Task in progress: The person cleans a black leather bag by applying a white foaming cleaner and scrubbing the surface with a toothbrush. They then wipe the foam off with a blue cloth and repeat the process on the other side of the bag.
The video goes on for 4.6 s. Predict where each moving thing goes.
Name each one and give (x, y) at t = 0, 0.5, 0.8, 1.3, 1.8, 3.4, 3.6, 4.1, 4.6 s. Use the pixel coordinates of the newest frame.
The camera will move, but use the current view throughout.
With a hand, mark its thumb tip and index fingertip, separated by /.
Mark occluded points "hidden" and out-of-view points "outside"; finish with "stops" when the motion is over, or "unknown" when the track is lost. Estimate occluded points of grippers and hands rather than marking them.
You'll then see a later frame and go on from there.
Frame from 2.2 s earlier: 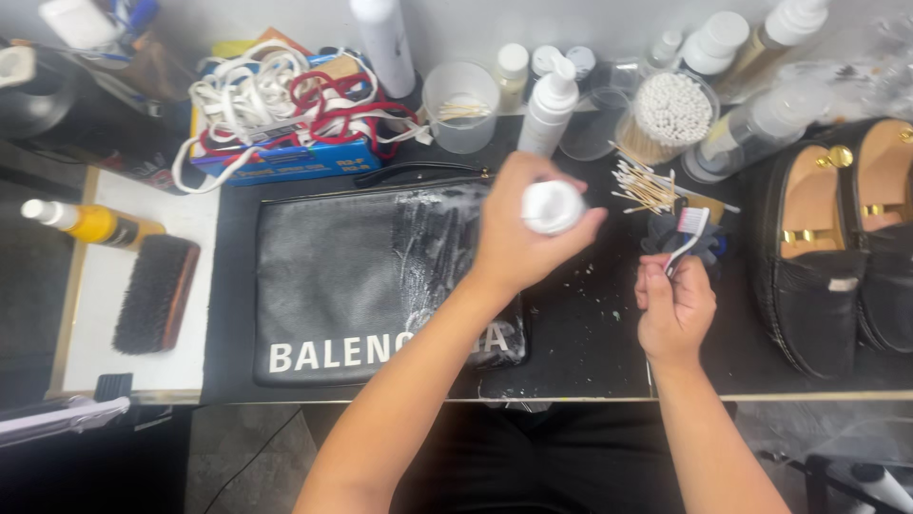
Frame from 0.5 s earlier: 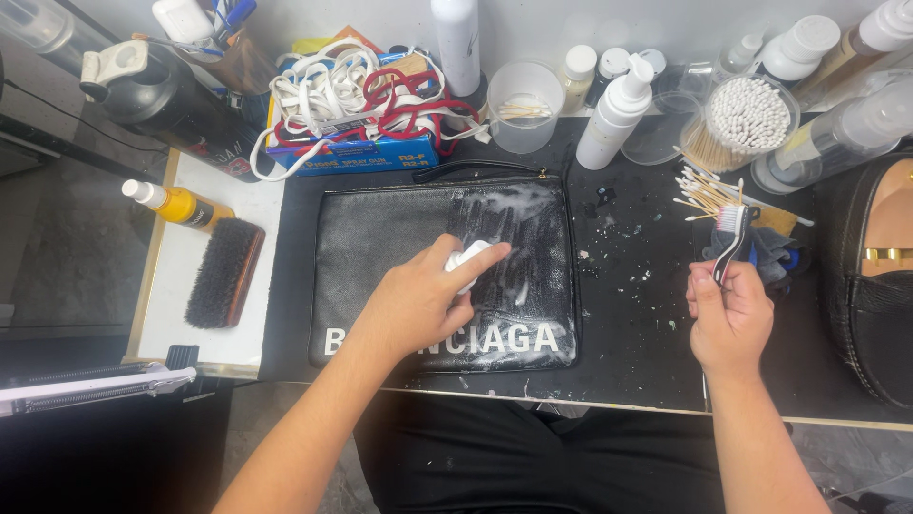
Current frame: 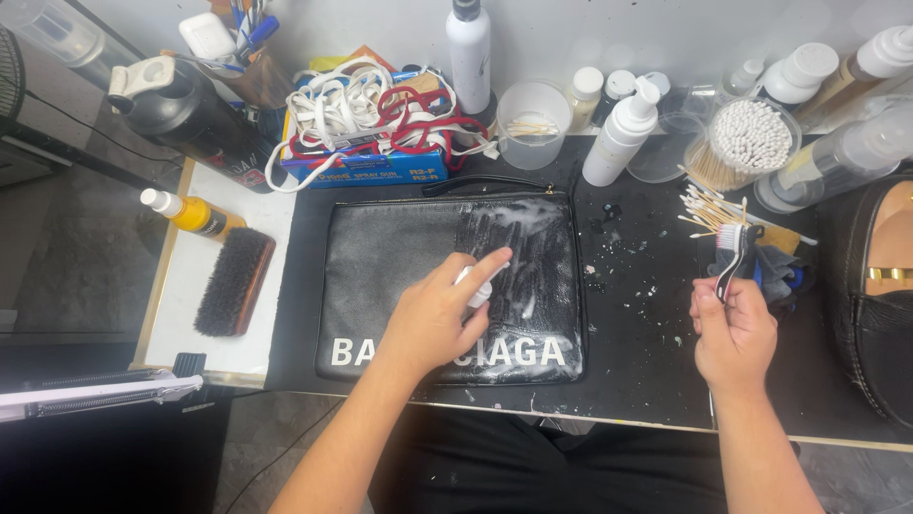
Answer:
clear foam cleaner bottle with white pump: (472, 287) (481, 285) (482, 287) (480, 289) (473, 327) (469, 255) (472, 236) (467, 231) (456, 287)
pink and white toothbrush: (725, 281) (723, 280) (725, 280) (724, 277) (725, 277) (862, 438) (903, 455) (745, 270) (742, 262)
left hand: (482, 310)/(506, 251) (478, 312)/(511, 264) (483, 308)/(508, 265) (482, 311)/(507, 272) (474, 341)/(504, 306) (463, 275)/(489, 226) (464, 257)/(491, 210) (459, 253)/(484, 203) (448, 306)/(481, 263)
right hand: (701, 289)/(701, 289) (700, 288)/(700, 288) (700, 290)/(700, 290) (702, 290)/(700, 288) (702, 289)/(700, 288) (704, 497)/(678, 509) outside (688, 287)/(711, 282) (689, 278)/(707, 284)

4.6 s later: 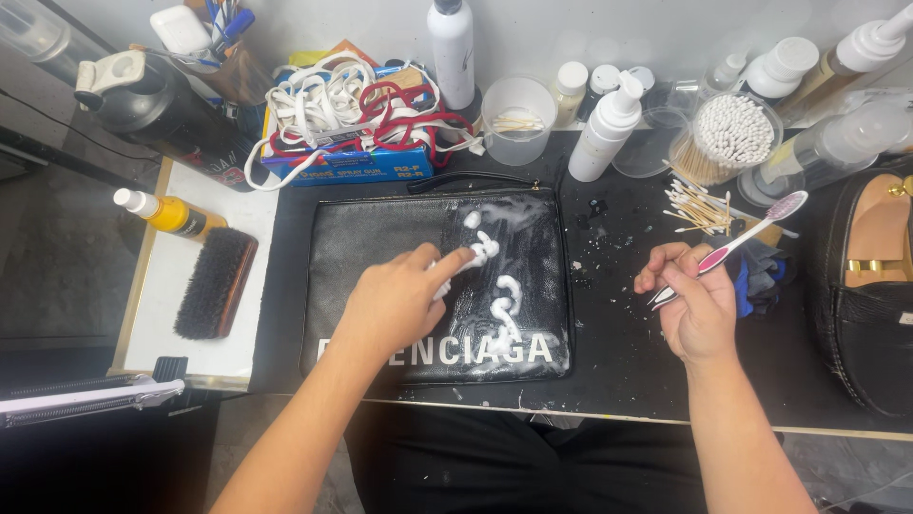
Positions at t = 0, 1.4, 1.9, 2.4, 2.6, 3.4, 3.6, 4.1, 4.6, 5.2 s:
clear foam cleaner bottle with white pump: (441, 283) (457, 357) (501, 268) (488, 246) (495, 237) (484, 231) (463, 229) (430, 259) (445, 297) (434, 333)
left hand: (433, 302)/(466, 258) (462, 382)/(490, 353) (499, 281)/(528, 239) (490, 256)/(524, 214) (491, 246)/(519, 214) (475, 242)/(504, 208) (460, 253)/(485, 195) (436, 284)/(440, 219) (463, 311)/(469, 279) (448, 348)/(461, 311)

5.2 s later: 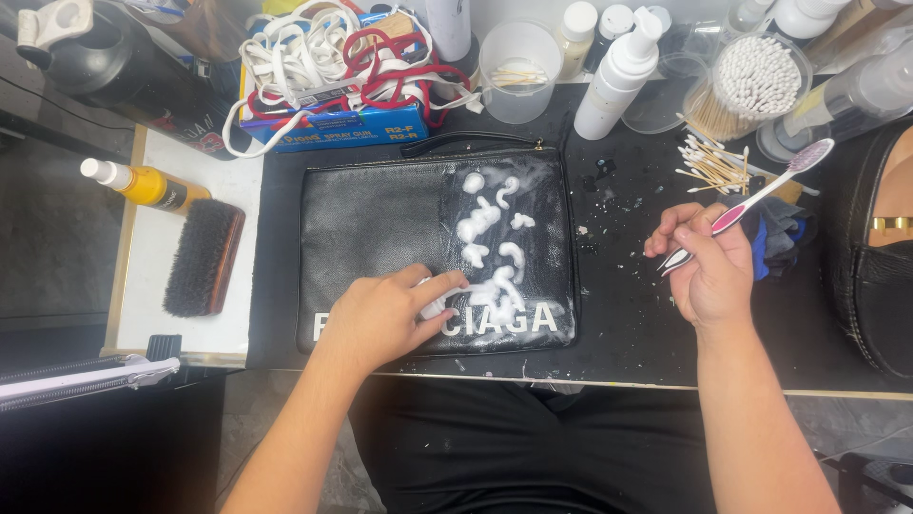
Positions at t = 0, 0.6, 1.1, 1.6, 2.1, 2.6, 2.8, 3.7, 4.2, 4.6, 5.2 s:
clear foam cleaner bottle with white pump: (432, 301) (422, 323) (436, 300) (662, 167) (698, 140) (689, 147) stops
pink and white toothbrush: (739, 211) (737, 212) (739, 212) (778, 239) (769, 236) (767, 231) (676, 237) (754, 262) (842, 318) (732, 272) (580, 288)
blue and grey cloth: (775, 238) (775, 238) (775, 238) (775, 238) (775, 238) (741, 236) (652, 238) (632, 180) (727, 235) (699, 243) (699, 243)
left hand: (447, 317)/(461, 278) (447, 349)/(462, 304) (463, 348)/(467, 258) (671, 204)/(685, 131) (710, 173)/(713, 101) (637, 171)/(635, 126) (574, 177)/(574, 149) (600, 183)/(625, 161) (708, 260)/(714, 209) (573, 260)/(563, 223) (343, 261)/(298, 245)
right hand: (684, 229)/(698, 235) (683, 230)/(699, 236) (683, 231)/(700, 237) (716, 239)/(728, 251) (708, 236)/(722, 250) (720, 257)/(762, 256) (654, 254)/(688, 235) (695, 249)/(714, 275) (749, 285)/(778, 301) (708, 288)/(722, 265) (588, 294)/(575, 276)

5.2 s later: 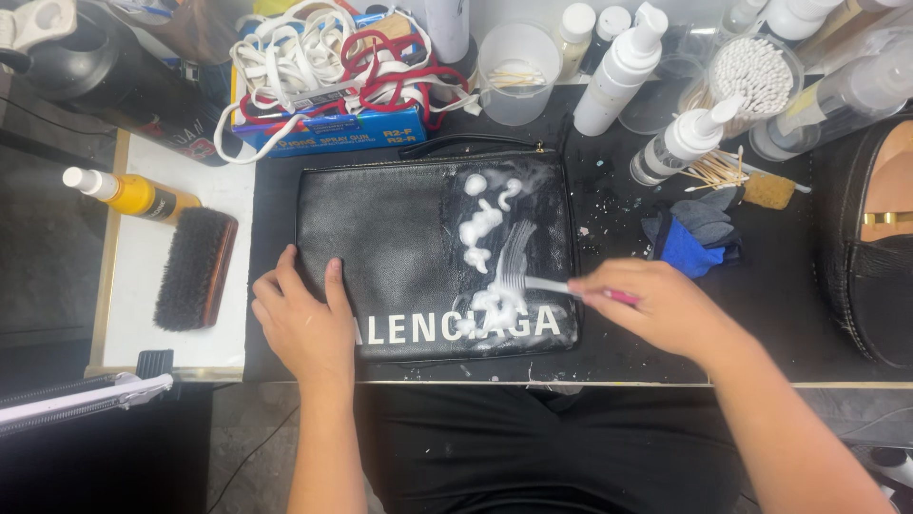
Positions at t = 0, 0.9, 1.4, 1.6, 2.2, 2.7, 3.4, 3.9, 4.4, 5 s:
pink and white toothbrush: (578, 288) (618, 330) (570, 342) (590, 342) (535, 342) (614, 327) (621, 323) (606, 353) (595, 364) (808, 277)
blue and grey cloth: (690, 237) (690, 237) (690, 237) (690, 237) (690, 237) (690, 237) (690, 237) (690, 237) (690, 237) (715, 238)
left hand: (337, 267)/(290, 252) (405, 182)/(402, 175) (395, 176)/(395, 174) (396, 179)/(395, 174) (390, 179)/(384, 166) (390, 180)/(383, 166) (393, 181)/(391, 170) (393, 179)/(391, 173) (394, 180)/(393, 174) (692, 270)/(748, 227)
right hand: (587, 294)/(573, 276) (637, 342)/(620, 325) (595, 354)/(578, 340) (613, 356)/(589, 343) (556, 357)/(537, 345) (630, 350)/(613, 332) (639, 339)/(627, 324) (631, 369)/(613, 359) (623, 370)/(610, 360) (796, 294)/(818, 296)

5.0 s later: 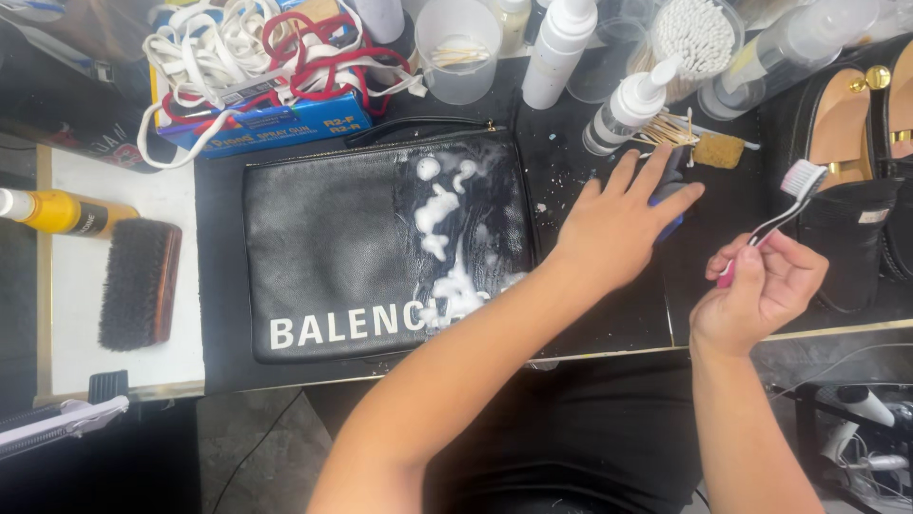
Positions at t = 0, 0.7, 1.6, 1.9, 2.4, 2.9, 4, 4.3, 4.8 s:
pink and white toothbrush: (760, 231) (726, 226) (656, 272) (565, 304) (575, 248) (586, 302) (568, 259) (538, 188) (523, 192)
blue and grey cloth: (663, 200) (486, 377) (620, 171) stops
left hand: (645, 234)/(696, 186) (491, 376)/(475, 359) (534, 213)/(533, 182) (334, 151)/(327, 143) (341, 155)/(336, 150) (355, 164)/(352, 158) stops
right hand: (750, 250)/(770, 250) (718, 243)/(737, 241) (667, 297)/(675, 281) (578, 312)/(581, 298) (592, 270)/(591, 254) (599, 313)/(597, 302) (579, 264)/(577, 256) (550, 207)/(554, 194) (535, 199)/(541, 187)

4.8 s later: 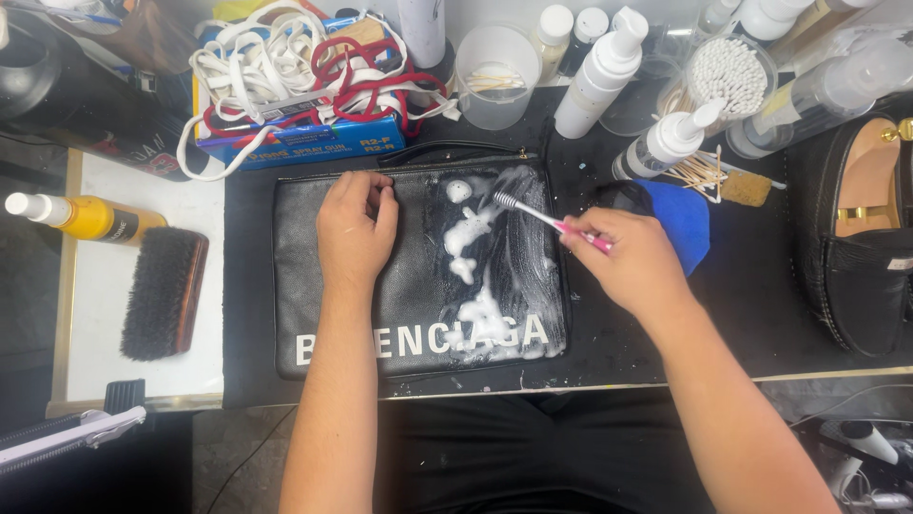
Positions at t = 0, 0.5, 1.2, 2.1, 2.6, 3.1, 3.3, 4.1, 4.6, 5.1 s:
pink and white toothbrush: (556, 224) (576, 202) (584, 250) (591, 256) (594, 280) (533, 207) (526, 235) (503, 193) (487, 206) (499, 265)
left hand: (388, 191)/(385, 187) (386, 192)/(384, 186) (387, 190)/(385, 184) (387, 191)/(384, 185) (386, 190)/(384, 184) (381, 192)/(379, 186) (381, 192)/(379, 187) (372, 188)/(364, 174) (368, 191)/(369, 184) (371, 191)/(371, 186)
right hand: (569, 232)/(574, 220) (583, 224)/(589, 215) (594, 261)/(599, 255) (606, 269)/(608, 261) (603, 297)/(608, 286) (542, 230)/(545, 215) (541, 239)/(549, 235) (511, 206)/(519, 199) (499, 216)/(508, 209) (514, 267)/(523, 261)

